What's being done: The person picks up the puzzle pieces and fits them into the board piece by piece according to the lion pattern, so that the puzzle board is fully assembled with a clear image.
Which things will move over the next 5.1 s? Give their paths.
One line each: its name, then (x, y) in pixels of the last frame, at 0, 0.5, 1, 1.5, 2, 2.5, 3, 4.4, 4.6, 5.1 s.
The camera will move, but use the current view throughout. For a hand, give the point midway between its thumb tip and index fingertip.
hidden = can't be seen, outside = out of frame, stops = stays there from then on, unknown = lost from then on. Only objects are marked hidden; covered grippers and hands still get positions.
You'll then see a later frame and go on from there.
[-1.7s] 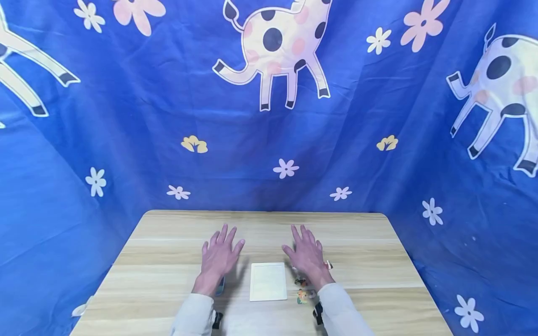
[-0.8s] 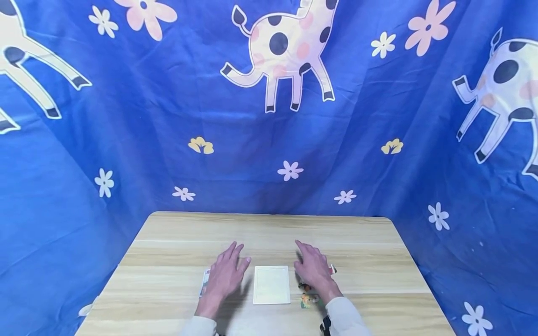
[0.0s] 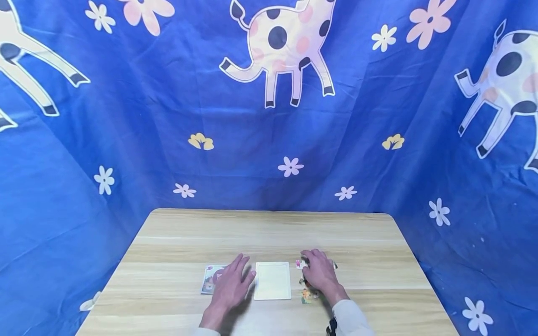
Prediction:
pale corner puzzle piece with pink logo: (301, 264) (301, 264) (301, 264) (301, 263) (301, 262) (300, 262) (299, 262) (297, 260) (294, 261) (284, 262)
left hand: (236, 265) (241, 274) (245, 283) stops
right hand: (288, 262) (289, 263) (290, 263) (288, 265) (288, 264) (288, 264) (286, 264) (284, 259) (282, 261) (271, 264)

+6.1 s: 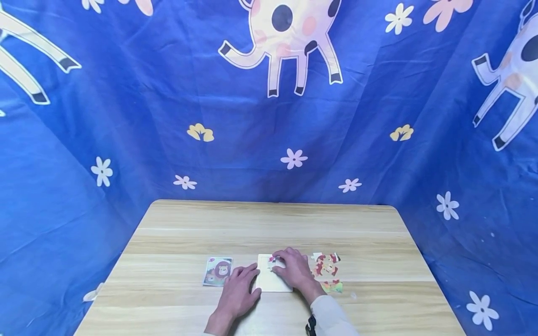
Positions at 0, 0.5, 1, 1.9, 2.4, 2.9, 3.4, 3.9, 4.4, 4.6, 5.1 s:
right hand: (258, 263) (255, 263) (254, 263) (253, 262) (270, 258) (293, 260) (303, 258) (305, 257) (304, 256) (305, 256) (298, 254)

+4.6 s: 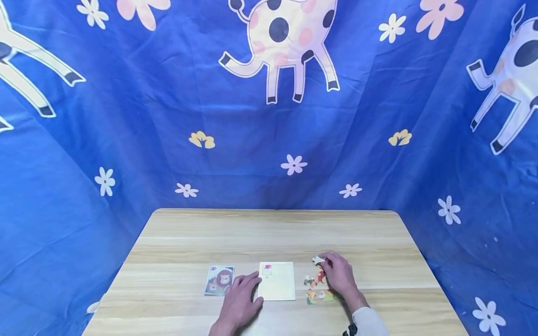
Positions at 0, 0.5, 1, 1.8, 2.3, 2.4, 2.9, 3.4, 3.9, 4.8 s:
pale edge puzzle piece with red mane patch: (319, 260) (311, 259) (301, 260) (284, 266) (277, 267) (276, 267) (276, 268) (277, 268) (278, 269) (278, 274)
right hand: (306, 262) (300, 260) (290, 260) (274, 263) (266, 267) (266, 267) (263, 267) (263, 268) (262, 271) (274, 271)

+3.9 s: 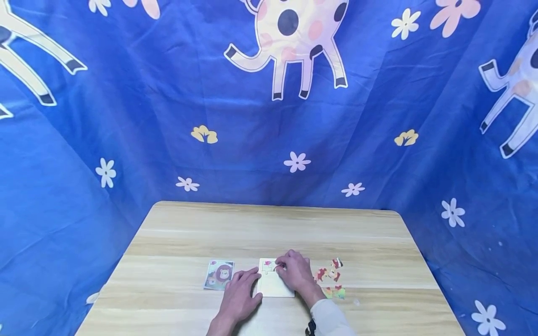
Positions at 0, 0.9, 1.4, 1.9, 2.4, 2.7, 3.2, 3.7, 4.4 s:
corner puzzle piece with dark leaf and red mane: (337, 263) (337, 263) (340, 266) (343, 270) (344, 269) (343, 269) (338, 268) (322, 264) (301, 269)
left hand: (246, 286) (246, 288) (247, 293) (250, 299) (250, 299) (250, 300) (248, 297) (244, 289) (242, 292)
right hand: (261, 268) (274, 267) (309, 269) (328, 268) (326, 268) (327, 268) (322, 267) (308, 261) (288, 267)

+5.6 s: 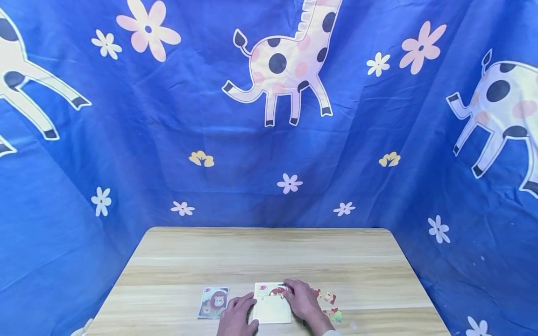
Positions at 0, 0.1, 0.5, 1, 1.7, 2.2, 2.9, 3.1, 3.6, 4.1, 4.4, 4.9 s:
edge puzzle piece with green foliage and orange patch: (306, 302) (306, 302) (306, 302) (306, 302) (306, 302) (306, 302) (306, 302) (305, 303) (307, 302) (307, 300) (301, 299) (291, 298)
right hand: (270, 288) (270, 287) (264, 287) (261, 290) (274, 292) (286, 295) (289, 299) (289, 301) (290, 301) (288, 298) (284, 298) (277, 296)

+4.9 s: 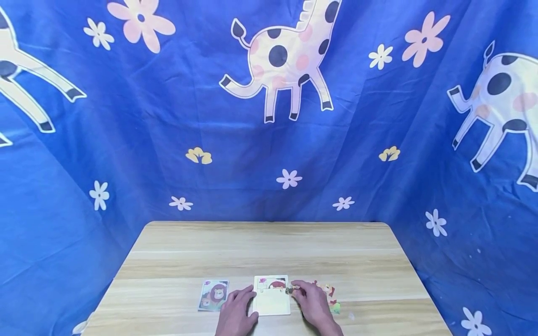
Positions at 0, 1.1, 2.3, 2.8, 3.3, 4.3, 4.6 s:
edge puzzle piece with green foliage and orange patch: (291, 290) (275, 295) (265, 295) stops
right hand: (278, 290) (261, 293) (252, 294) (252, 293) (250, 297) (273, 297) (284, 295)

